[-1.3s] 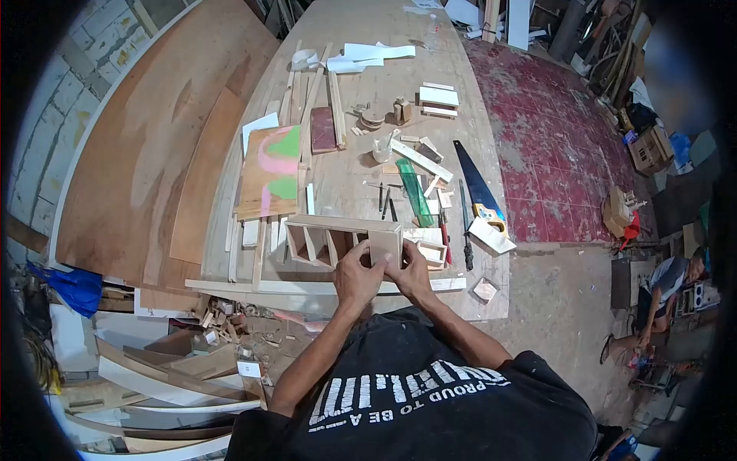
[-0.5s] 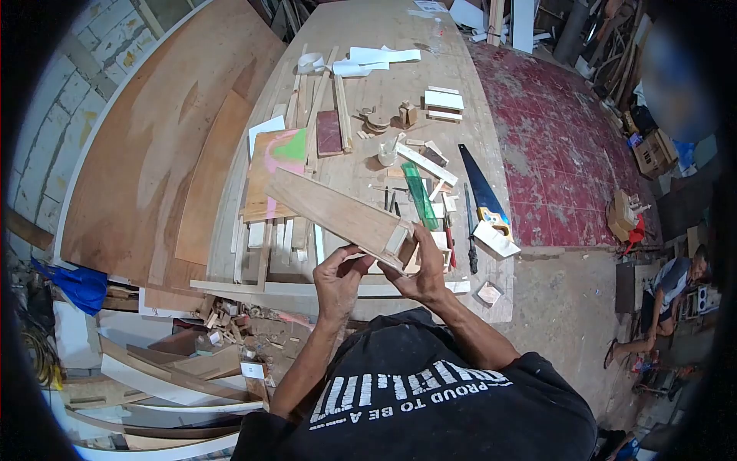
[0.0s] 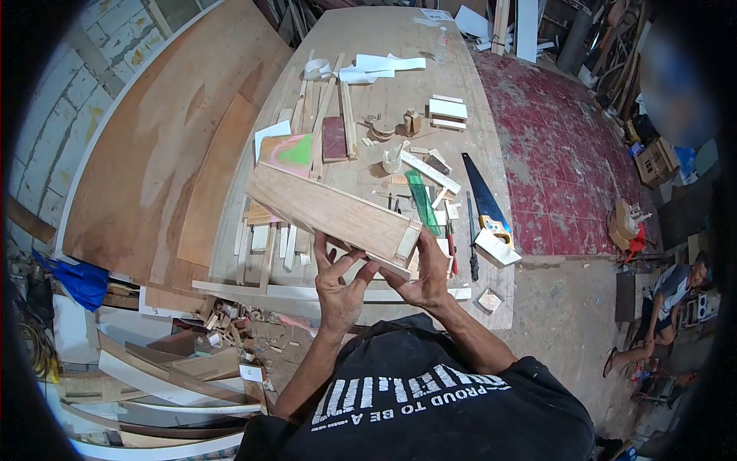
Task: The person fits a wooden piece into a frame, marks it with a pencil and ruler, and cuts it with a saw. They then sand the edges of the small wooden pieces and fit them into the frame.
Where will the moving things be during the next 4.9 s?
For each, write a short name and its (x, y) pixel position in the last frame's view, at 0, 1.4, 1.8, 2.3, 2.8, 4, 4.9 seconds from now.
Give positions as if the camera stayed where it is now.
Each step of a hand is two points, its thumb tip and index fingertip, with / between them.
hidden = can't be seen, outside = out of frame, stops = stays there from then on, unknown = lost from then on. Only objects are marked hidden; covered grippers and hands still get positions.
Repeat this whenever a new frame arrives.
wooden frame with compartments: (335, 219) (312, 258) (316, 266) (343, 293) (342, 297) stops
small flat plywood panel: (389, 266) (386, 272) (379, 267) (389, 285) (386, 285) (388, 284) (388, 293)
left hand: (373, 263)/(366, 251) (368, 277)/(361, 268) (367, 269)/(361, 262) (382, 286)/(376, 283) (382, 290)/(374, 286) (381, 290)/(372, 287) (386, 296)/(376, 295)
right hand: (383, 270)/(408, 226) (377, 291)/(387, 242) (374, 285)/(378, 253) (386, 297)/(386, 287) (384, 298)/(386, 289) (386, 296)/(384, 288) (385, 305)/(391, 287)

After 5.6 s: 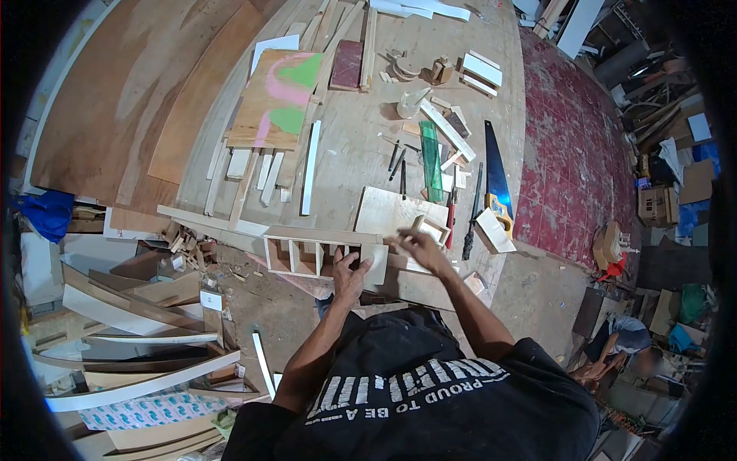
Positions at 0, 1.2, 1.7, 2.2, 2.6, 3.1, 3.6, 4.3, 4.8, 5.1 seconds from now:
black pencil: (403, 179) (392, 262) (419, 242) (409, 251) (397, 266) stops
right hand: (398, 242)/(398, 232) (407, 261)/(401, 260) (412, 241)/(411, 235) (405, 251)/(404, 246) (392, 267)/(391, 257) stops

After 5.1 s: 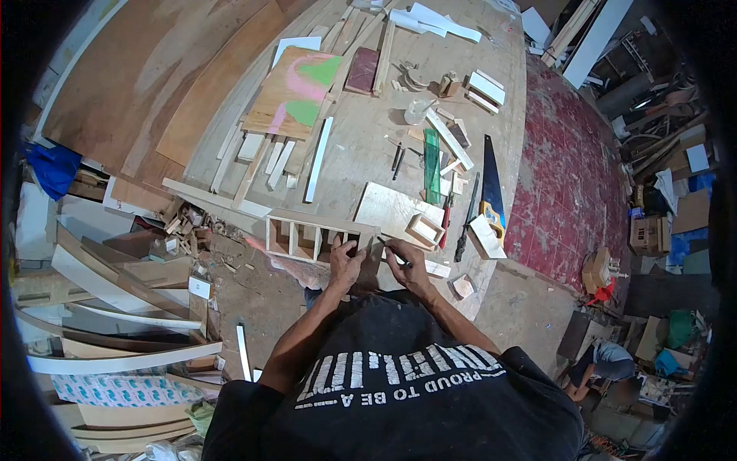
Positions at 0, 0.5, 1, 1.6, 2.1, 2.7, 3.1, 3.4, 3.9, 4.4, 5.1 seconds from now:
wooden frame with compartments: (319, 239) (319, 235) (320, 235) (325, 231) (328, 228) (341, 210) (350, 182) stops
small flat plywood panel: (368, 259) (370, 248) (369, 250) (421, 245) (417, 256) (418, 245) (407, 224) (389, 219) stops
black pencil: (394, 252) (381, 248) (387, 245) (440, 251) (435, 262) (438, 252) (426, 228) (408, 222) stops
left hand: (365, 252)/(359, 245) (367, 242)/(349, 228) (367, 241)/(341, 222) (370, 233)/(364, 237) (367, 231)/(356, 231) (352, 243)/(366, 192) (361, 208)/(380, 164) (371, 208)/(381, 171) (380, 210)/(377, 205) (379, 207)/(378, 202) (388, 186)/(385, 177)
right hand: (389, 251)/(388, 245) (373, 253)/(374, 241) (377, 248)/(382, 238) (430, 249)/(427, 244) (428, 257)/(424, 253) (430, 247)/(427, 240) (417, 226)/(419, 219) (399, 219)/(401, 213) stops

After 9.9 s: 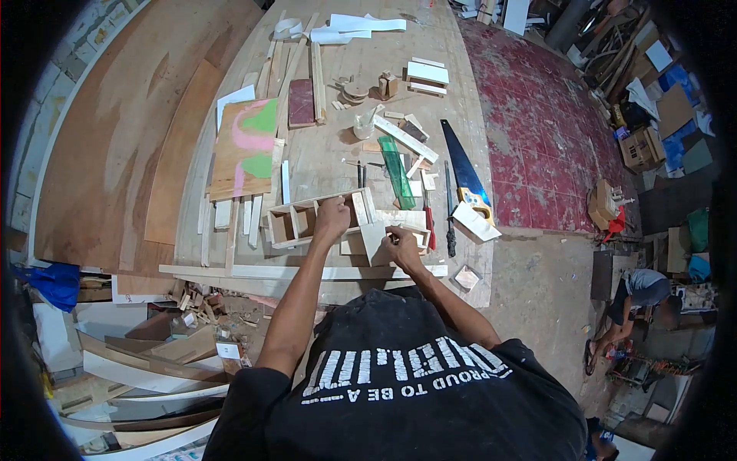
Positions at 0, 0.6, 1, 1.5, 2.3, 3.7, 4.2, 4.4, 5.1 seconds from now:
small flat plywood panel: (374, 243) (377, 265) (353, 278) (315, 291) (411, 189) (399, 187) (395, 189) stops
black pencil: (394, 239) (427, 256) (434, 205) hidden hidden hidden hidden hidden hidden
green transparent ruler: (396, 173) (396, 173) (396, 173) (394, 161) (410, 224) (397, 222) stops
left hand: (343, 209)/(344, 209) (372, 255)/(372, 250) (345, 271)/(337, 252) (306, 288)/(293, 274) (396, 182)/(391, 163) (380, 176)/(374, 164) (377, 178)/(371, 166) stops
right hand: (384, 239)/(387, 231) (417, 258)/(416, 258) (431, 208)/(433, 207) (400, 190)/(416, 183) (422, 279)/(440, 248) (408, 272)/(428, 241) stops

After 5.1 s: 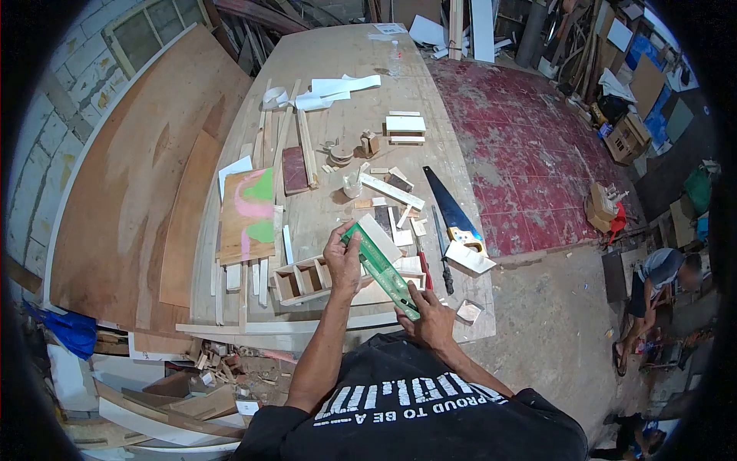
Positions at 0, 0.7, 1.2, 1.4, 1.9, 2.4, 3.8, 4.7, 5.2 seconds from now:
black pencil: hidden (443, 270) (395, 238) (387, 237) (384, 249) (391, 250) (397, 264) (386, 242) (410, 278)
left hand: (357, 233)/(354, 221) (357, 234)/(352, 225) (356, 238)/(349, 232) (355, 240)/(348, 233) (354, 241)/(347, 235) (357, 241)/(350, 234) (360, 236)/(354, 229) (361, 234)/(355, 227) (355, 228)/(348, 221)
right hand: (400, 312)/(410, 284) (439, 274)/(435, 263) (388, 239)/(383, 232) (379, 241)/(377, 231) (381, 256)/(376, 246) (384, 253)/(381, 246) (393, 268)/(389, 259) (379, 244)/(376, 233) (403, 279)/(398, 269)

